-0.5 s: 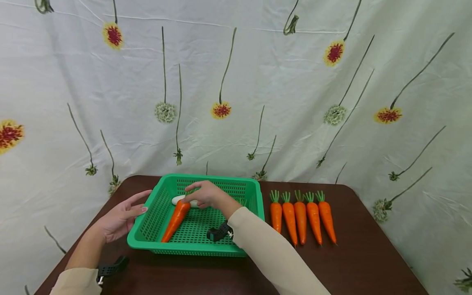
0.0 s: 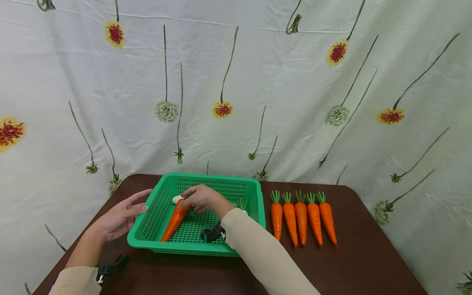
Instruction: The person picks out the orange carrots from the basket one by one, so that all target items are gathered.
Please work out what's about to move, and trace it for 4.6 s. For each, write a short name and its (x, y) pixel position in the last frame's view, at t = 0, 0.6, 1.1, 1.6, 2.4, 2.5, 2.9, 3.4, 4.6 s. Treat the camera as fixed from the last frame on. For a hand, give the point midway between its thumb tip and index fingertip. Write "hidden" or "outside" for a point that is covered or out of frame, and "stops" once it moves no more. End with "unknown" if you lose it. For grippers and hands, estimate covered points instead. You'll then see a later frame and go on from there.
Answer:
orange carrot with green top: (177, 218) (177, 218) (178, 218) (185, 216) (191, 208) (193, 207) (203, 202) (222, 199) (256, 202)
right hand: (171, 202) (170, 205) (171, 205) (174, 201) (179, 189) (180, 188) (190, 184) (208, 180) (246, 183)

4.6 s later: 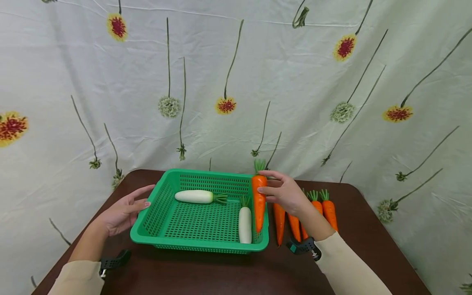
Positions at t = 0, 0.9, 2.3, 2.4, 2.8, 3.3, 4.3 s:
orange carrot with green top: (260, 200) (285, 205) (324, 210) (327, 211) (332, 213) (342, 214) (344, 218)
right hand: (249, 181) (274, 185) (311, 190) (313, 190) (319, 191) (328, 193) (331, 204)

